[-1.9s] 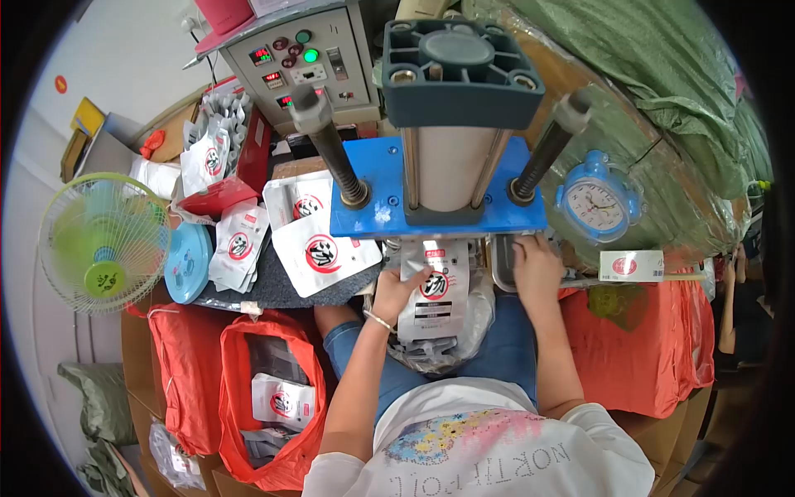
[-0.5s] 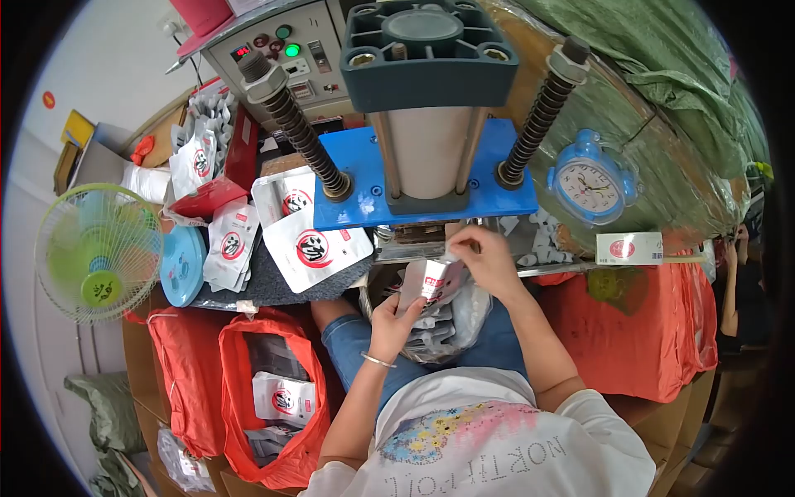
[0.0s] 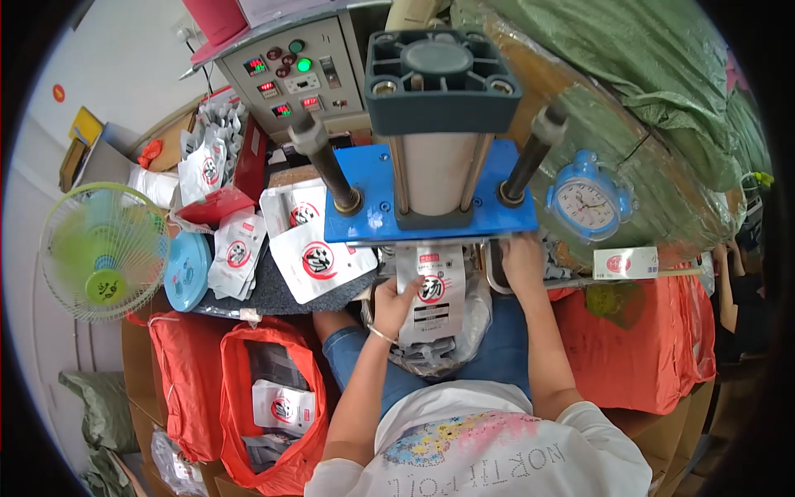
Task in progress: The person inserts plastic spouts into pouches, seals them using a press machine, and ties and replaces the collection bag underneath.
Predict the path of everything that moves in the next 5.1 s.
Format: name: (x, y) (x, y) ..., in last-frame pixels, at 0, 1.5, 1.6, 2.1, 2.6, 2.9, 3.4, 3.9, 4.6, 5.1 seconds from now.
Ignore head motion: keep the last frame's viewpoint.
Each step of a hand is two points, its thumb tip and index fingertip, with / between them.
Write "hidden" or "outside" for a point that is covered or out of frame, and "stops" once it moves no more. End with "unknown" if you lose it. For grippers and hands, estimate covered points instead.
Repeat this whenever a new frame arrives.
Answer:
white printed pouch: (319, 258) (434, 308) (433, 311) (432, 292) (427, 293) (427, 293) hidden hidden hidden hidden
white printed pouch: hidden (321, 259) (321, 259) (321, 259) (319, 259) (353, 283) (443, 298) (430, 303) (431, 291) hidden
white printed pouch: hidden hidden hidden hidden hidden (324, 255) (324, 255) (324, 255) (374, 294) (434, 319)
white plastic spout: hidden hidden hidden hidden hidden hidden (474, 260) (431, 247) hidden hidden
white plastic spout: hidden hidden hidden hidden hidden hidden hidden hidden (476, 264) (441, 265)
left hand: (420, 279)/(420, 281) (432, 309)/(426, 316) (428, 301)/(426, 307) (414, 294)/(406, 294) (373, 282)/(342, 259) (355, 300)/(355, 287) (429, 315)/(424, 321) (419, 292)/(421, 295) (368, 310)/(362, 313) (427, 307)/(423, 312)
right hand: (508, 241)/(506, 235) (433, 266)/(432, 258) (444, 267)/(450, 249) (417, 335)/(413, 325) (467, 369)/(467, 371) (504, 240)/(513, 228) (482, 263)/(476, 252) (481, 251)/(479, 239) (483, 265)/(478, 253) (445, 265)/(437, 257)

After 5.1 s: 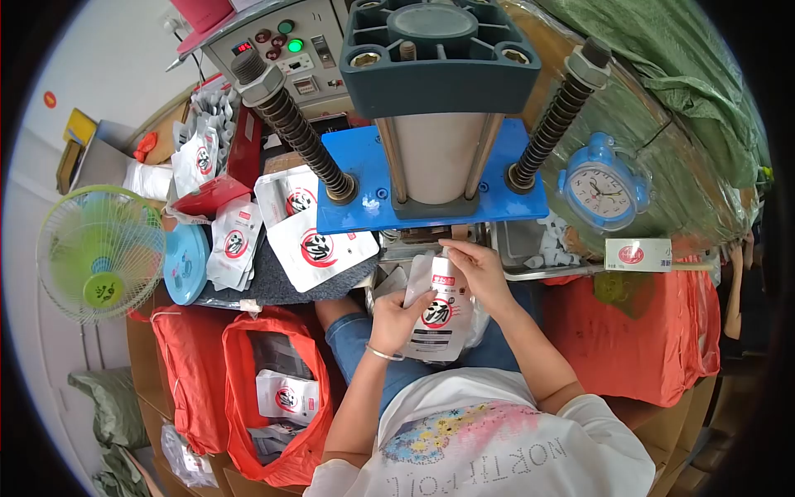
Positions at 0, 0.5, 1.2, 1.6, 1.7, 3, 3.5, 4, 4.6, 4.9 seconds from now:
white printed pouch: (437, 309) (436, 277) (434, 280) (434, 280) hidden hidden hidden hidden hidden hidden
white printed pouch: (319, 247) (319, 247) (365, 290) (434, 297) (438, 304) hidden hidden hidden hidden hidden
white printed pouch: hidden hidden (320, 247) (320, 247) (320, 247) (429, 285) (435, 279) (435, 279) hidden hidden
white printed pouch: hidden hidden hidden hidden hidden (320, 248) (348, 271) (431, 296) (436, 279) (436, 279)
white printed pouch: hidden hidden hidden hidden hidden hidden (310, 248) (310, 248) (310, 248) (342, 292)
white plastic spout: (445, 252) (427, 230) hidden hidden hidden hidden hidden hidden hidden hidden
white plastic spout: hidden hidden (493, 255) (443, 257) (441, 247) hidden hidden hidden hidden hidden
left hand: (430, 296)/(426, 300) (426, 259)/(425, 263) (361, 304)/(356, 302) (432, 300)/(427, 301) (432, 291)/(430, 292) (418, 269)/(416, 273) (374, 295)/(363, 278) (428, 307)/(417, 305) (401, 259)/(371, 251) (359, 301)/(355, 303)
right hand: (449, 252)/(440, 243) (508, 230)/(507, 214) (495, 256)/(497, 247) (435, 259)/(446, 250) (447, 253)/(456, 243) (489, 236)/(495, 224) (509, 238)/(507, 225) (450, 255)/(442, 243) (509, 231)/(508, 218) (496, 245)/(495, 236)

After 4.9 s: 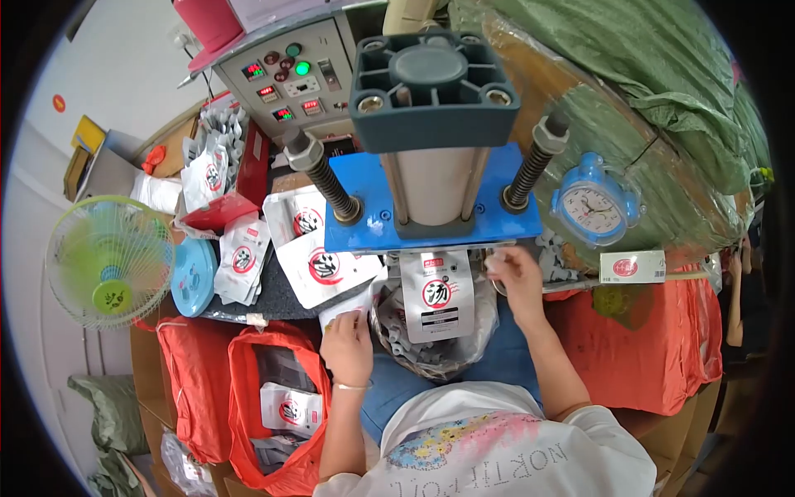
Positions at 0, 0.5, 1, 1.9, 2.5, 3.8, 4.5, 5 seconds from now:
white printed pouch: (348, 307) (433, 320) (436, 296) hidden hidden hidden hidden hidden
white printed pouch: (327, 265) (327, 265) (324, 266) (431, 295) (433, 297) hidden hidden hidden
white printed pouch: hidden hidden hidden (326, 266) (373, 305) (435, 298) hidden hidden
white printed pouch: hidden hidden hidden hidden (325, 266) (383, 304) (438, 307) (436, 297)
white plastic spout: (493, 262) (439, 272) hidden hidden hidden hidden hidden hidden
white plastic spout: hidden hidden hidden hidden hidden (502, 262) (457, 273) (430, 251)
left hand: (364, 316)/(359, 318) (430, 316)/(423, 323) (370, 277)/(340, 257) (421, 285)/(419, 289) (366, 318)/(361, 320) (374, 321)/(367, 325) (434, 317)/(429, 320) (425, 281)/(425, 286)
right hand: (495, 263)/(494, 254) (442, 269)/(435, 259) (509, 243)/(506, 234) (510, 243)/(512, 240) (495, 268)/(493, 261) (498, 265)/(495, 258) (464, 265)/(465, 262) (531, 273)/(531, 258)

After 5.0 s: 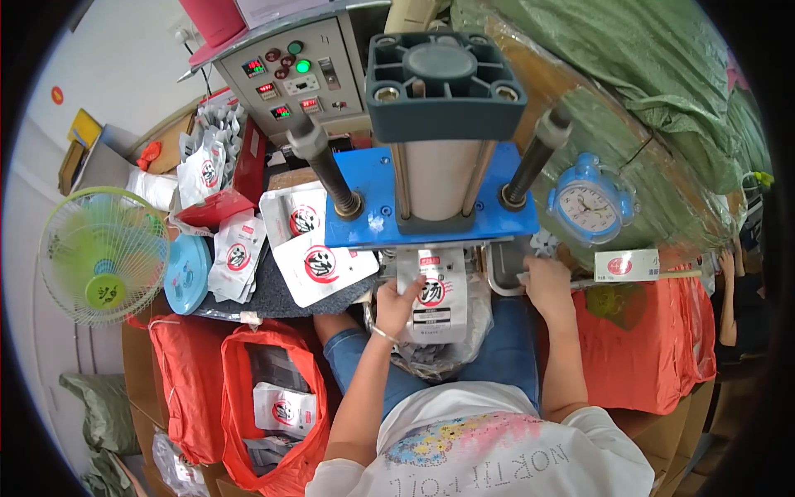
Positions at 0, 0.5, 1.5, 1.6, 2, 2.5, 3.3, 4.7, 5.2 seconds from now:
white printed pouch: (322, 263) (338, 304) (431, 294) (431, 294) (431, 294) hidden hidden hidden hidden
white printed pouch: hidden (323, 263) (322, 262) (342, 280) (379, 304) (435, 316) (431, 296) hidden hidden
white printed pouch: hidden hidden hidden hidden hidden hidden hidden (346, 282) (443, 348)
white plastic spout: hidden hidden hidden hidden (512, 251) (447, 268) hidden hidden hidden
left hand: (421, 279)/(421, 285) (352, 315)/(346, 311) (366, 281)/(334, 260) (371, 304)/(354, 286) (365, 316)/(358, 315) (431, 314)/(426, 315) (383, 273)/(358, 262) (368, 306)/(352, 287) (428, 339)/(424, 331)
right hand: (526, 272)/(527, 258) (504, 256)/(507, 246) (506, 248)/(506, 236) (507, 243)/(507, 231) (512, 256)/(514, 239) (450, 268)/(447, 255) (502, 264)/(502, 252) (510, 238)/(512, 226) (456, 278)/(468, 257)

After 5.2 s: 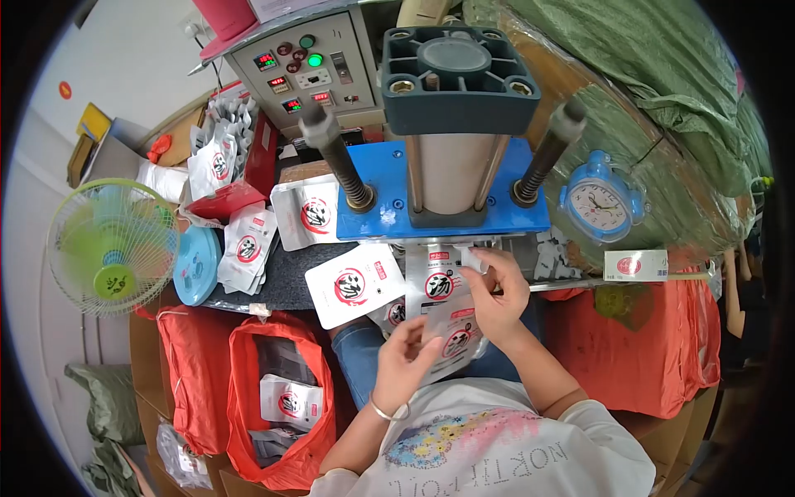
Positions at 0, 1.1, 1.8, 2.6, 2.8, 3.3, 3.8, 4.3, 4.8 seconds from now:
white printed pouch: (452, 343) (444, 314) (434, 287) (434, 287) hidden hidden hidden hidden hidden
white printed pouch: (353, 286) (353, 286) (348, 282) (337, 278) (349, 290) (445, 308) (448, 305) (452, 302) (442, 288)
white plastic spout: (472, 260) (450, 272) (445, 262) (439, 250) hidden hidden hidden hidden hidden
white plastic spout: hidden hidden hidden hidden hidden hidden hidden (466, 273) (441, 243)
left hand: (437, 334)/(434, 326) (443, 311)/(438, 317) (396, 291)/(375, 280) (375, 303)/(365, 281) (364, 305)/(362, 289) (427, 315)/(424, 312) (438, 312)/(435, 314) (445, 306)/(441, 309) (429, 266)/(431, 273)
right hand: (466, 273)/(479, 252) (456, 271)/(448, 267) (515, 234)/(510, 219) (514, 252)/(513, 239) (520, 250)/(518, 237) (511, 273)/(517, 260) (512, 277)/(514, 264) (471, 272)/(466, 268) (521, 235)/(518, 223)

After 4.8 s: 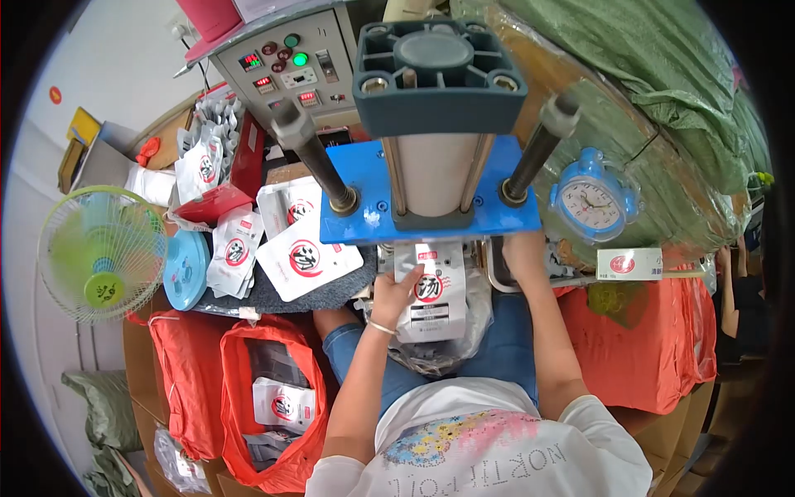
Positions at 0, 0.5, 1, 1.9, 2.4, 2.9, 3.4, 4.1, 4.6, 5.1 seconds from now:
white printed pouch: (307, 257) (336, 301) (428, 320) (428, 286) (428, 286) hidden hidden hidden hidden hidden
white printed pouch: hidden (309, 260) (309, 260) (309, 260) (414, 314) (427, 294) (433, 285) hidden hidden hidden
white printed pouch: hidden hidden hidden hidden (326, 299) (326, 299) (382, 308) (419, 338) (439, 320) (434, 318)
white plastic spout: hidden hidden hidden hidden (480, 268) (421, 245) hidden hidden hidden hidden
white plastic spout: hidden hidden hidden hidden hidden hidden hidden (444, 307) (449, 297) (440, 266)
left hand: (418, 266)/(420, 274) (352, 308)/(347, 302) (426, 320)/(423, 320) (398, 265)/(368, 259) (398, 327)/(387, 326) (417, 277)/(417, 279) (398, 338)/(393, 316) (443, 364)/(438, 355) (437, 325)/(432, 328) (428, 301)/(427, 301)
right hand: (511, 234)/(508, 222) (511, 251)/(511, 245) (490, 270)/(486, 261) (504, 239)/(500, 224) (490, 272)/(484, 257) (494, 247)/(498, 232) (502, 245)/(504, 229) (444, 315)/(444, 302) (449, 287)/(448, 288) (453, 276)/(454, 254)

